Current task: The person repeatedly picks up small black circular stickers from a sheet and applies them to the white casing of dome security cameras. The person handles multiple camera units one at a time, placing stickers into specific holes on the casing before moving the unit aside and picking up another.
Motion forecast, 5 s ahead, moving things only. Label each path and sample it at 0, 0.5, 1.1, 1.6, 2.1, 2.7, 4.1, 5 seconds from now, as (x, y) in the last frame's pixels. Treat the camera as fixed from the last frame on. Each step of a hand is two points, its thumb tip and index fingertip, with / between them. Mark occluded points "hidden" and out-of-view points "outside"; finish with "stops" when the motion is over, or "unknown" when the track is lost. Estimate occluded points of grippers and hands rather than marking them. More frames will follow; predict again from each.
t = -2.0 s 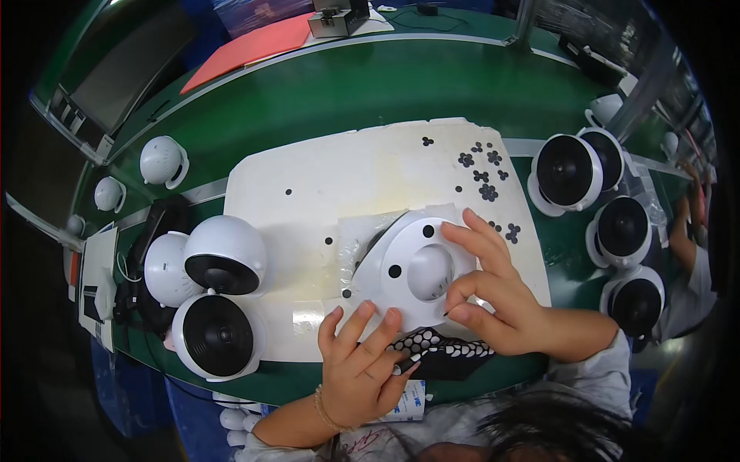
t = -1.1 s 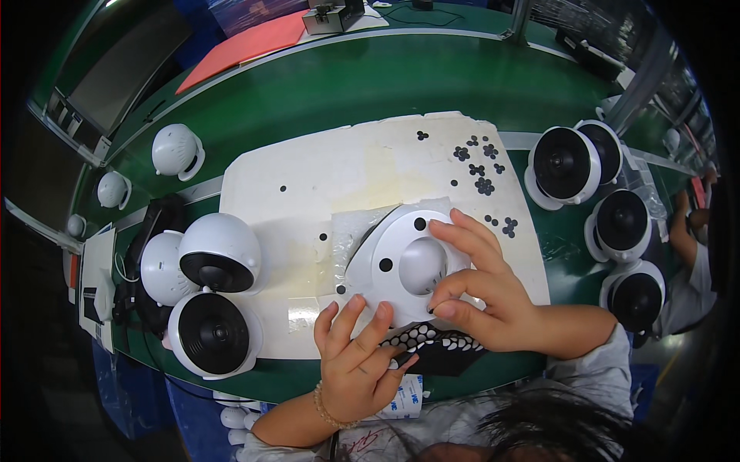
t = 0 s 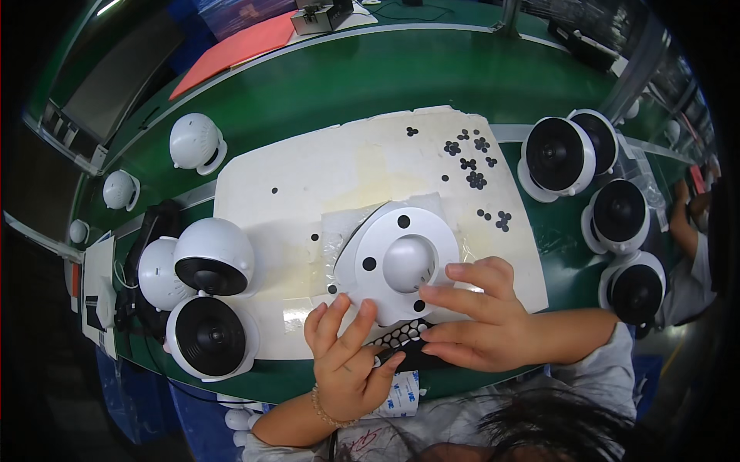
white dome security camera: (397, 260) (397, 260) (397, 260) (397, 260) (400, 259) (587, 84) stops
sheet of black round stickers: (410, 348) (429, 347) (430, 345) (431, 346) (429, 345) (429, 353) (387, 377) (379, 367)
left hand: (398, 354)/(379, 353) (398, 354)/(374, 353) (396, 355)/(376, 353) (397, 354)/(376, 353) (396, 359)/(375, 353) (397, 364)/(398, 340) (375, 358)/(380, 341) (379, 364)/(366, 361)
right hand: (435, 350)/(439, 335) (460, 270)/(457, 261) (454, 272)/(453, 264) (455, 273)/(453, 263) (443, 261)/(428, 251) (426, 121)/(434, 114) (398, 370)/(388, 358) (408, 373)/(372, 381)

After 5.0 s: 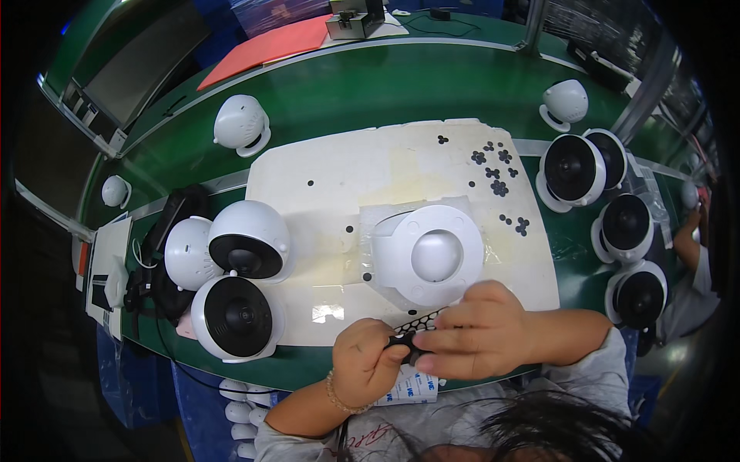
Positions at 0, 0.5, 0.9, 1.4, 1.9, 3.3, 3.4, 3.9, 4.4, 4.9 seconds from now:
sheet of black round stickers: (412, 350) (415, 351) (419, 345) (414, 346) (444, 336) (447, 332) (447, 332) (445, 333) (441, 336) (441, 337)
left hand: (413, 346)/(398, 345) (415, 348)/(402, 342) (418, 350)/(407, 337) (413, 346)/(397, 343) (418, 341)/(404, 330) (420, 342)/(413, 329) (422, 343)/(413, 327) (421, 340)/(409, 330) stops
right hand: (442, 353)/(415, 355) (446, 365)/(428, 369) (440, 344)/(430, 312) (441, 372)/(424, 384) (480, 246)/(504, 169) (443, 235)/(434, 179) (442, 234)/(435, 180) (451, 251)/(430, 235) (443, 300)/(448, 292) (446, 298)/(449, 293)

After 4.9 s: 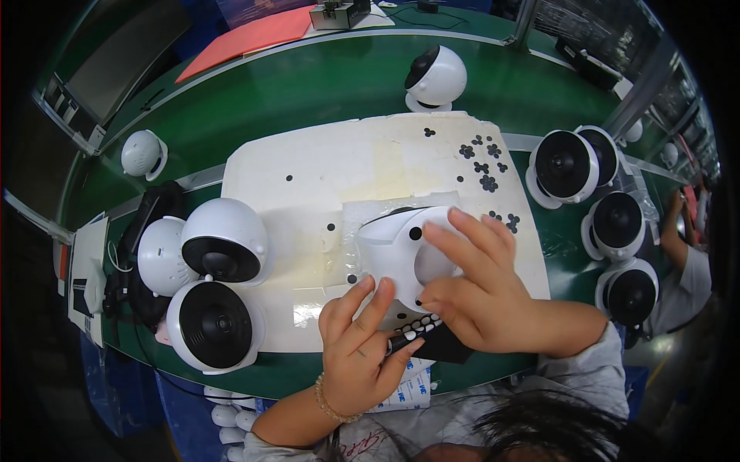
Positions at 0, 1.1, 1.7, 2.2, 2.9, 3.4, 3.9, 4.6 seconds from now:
white dome security camera: (435, 79) (435, 79) (456, 71) (350, 154) stops
sheet of black round stickers: (431, 342) (426, 338) (436, 338) (443, 338) (417, 353) (441, 339) (441, 337) (448, 336)
left hand: (413, 341)/(391, 338) (408, 338)/(381, 341) (403, 341)/(383, 337) (407, 341)/(377, 346) (422, 353)/(391, 345) stops
right hand: (437, 303)/(440, 297) (441, 329)/(425, 297) (453, 82)/(489, 70) (430, 138)/(432, 104) (446, 349)/(445, 342) (466, 295)/(466, 288) (466, 295)/(464, 287) (460, 296)/(452, 257)

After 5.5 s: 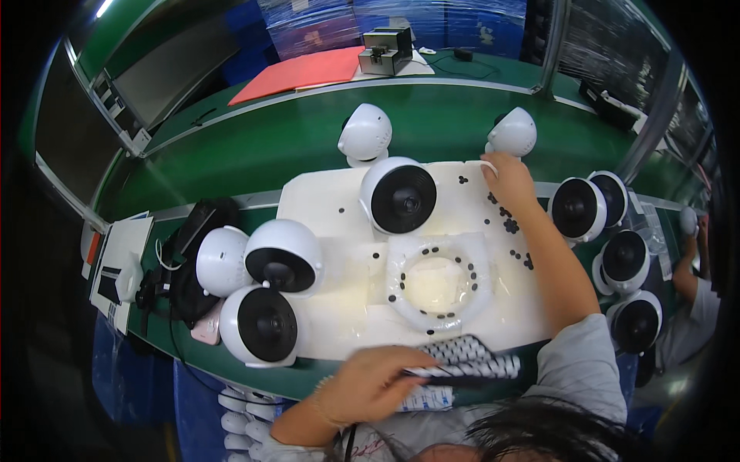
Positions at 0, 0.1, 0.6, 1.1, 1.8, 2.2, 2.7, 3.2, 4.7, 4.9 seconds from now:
white dome security camera: (512, 133) (580, 158) stops
white dome security camera: (365, 134) (365, 134) (365, 134) (365, 134) (365, 134) (365, 134) (476, 130) (484, 246) (452, 275) (452, 275)
sheet of black round stickers: (460, 370) (414, 366) (343, 454) (359, 409) (425, 366) (437, 351) (436, 357) (435, 359) (440, 359) (443, 359)
left hand: (422, 381)/(425, 358) (363, 374)/(354, 348) outside/(225, 452) (290, 413)/(287, 402) (394, 360)/(378, 350) (416, 354)/(409, 335) (407, 359)/(400, 350) (408, 367)/(401, 357) (412, 365)/(409, 353) (416, 367)/(422, 348)
right hand: (497, 169)/(499, 159) (498, 177)/(499, 161) (419, 440)/(381, 423) (431, 415)/(409, 407) (467, 363)/(458, 298) (467, 333)/(459, 294) (452, 164)/(460, 153) (510, 216)/(501, 210) (489, 343)/(476, 335) (482, 346)/(481, 334)

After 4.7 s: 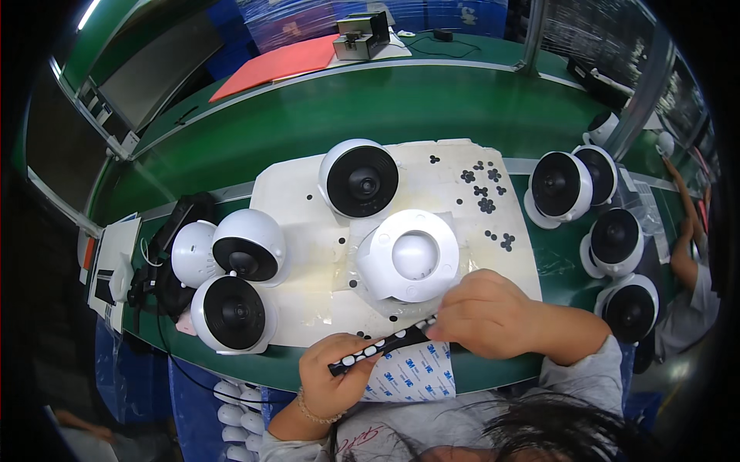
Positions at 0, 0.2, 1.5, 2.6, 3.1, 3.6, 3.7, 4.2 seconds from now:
sheet of black round stickers: (402, 350) (404, 350) (417, 351) (415, 346) (419, 348) (419, 349) (420, 349) (415, 357)
left hand: (373, 355)/(367, 343) (377, 358)/(379, 338) (385, 364)/(400, 342) (388, 358)/(402, 334) (394, 352)/(402, 333) stops
right hand: (450, 333)/(429, 326) (440, 337)/(428, 326) (447, 238)/(430, 180) (423, 276)/(390, 251) (441, 298)/(441, 295) (431, 302)/(432, 297) (435, 304)/(434, 295) (436, 343)/(428, 324)

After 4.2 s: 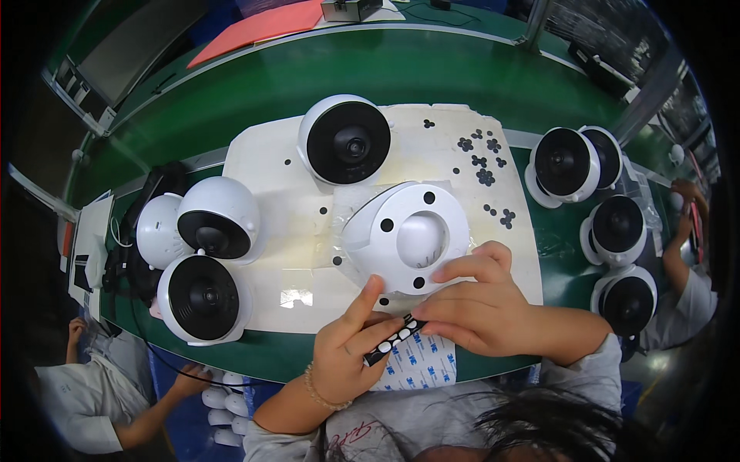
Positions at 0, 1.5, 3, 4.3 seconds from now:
white dome security camera: (345, 140) (345, 140) (401, 246) (407, 237)
white dome security camera: (405, 238) (456, 143) (534, 84) (534, 84)
sheet of black round stickers: (408, 345) (413, 331) (408, 343) (403, 338)
left hand: (387, 339)/(396, 319) (378, 342)/(390, 322) (382, 350)/(392, 328) (375, 335)/(368, 322)
right hand: (433, 332)/(425, 311) (498, 153)/(487, 137) (464, 272)/(456, 241) (465, 312)/(458, 297)

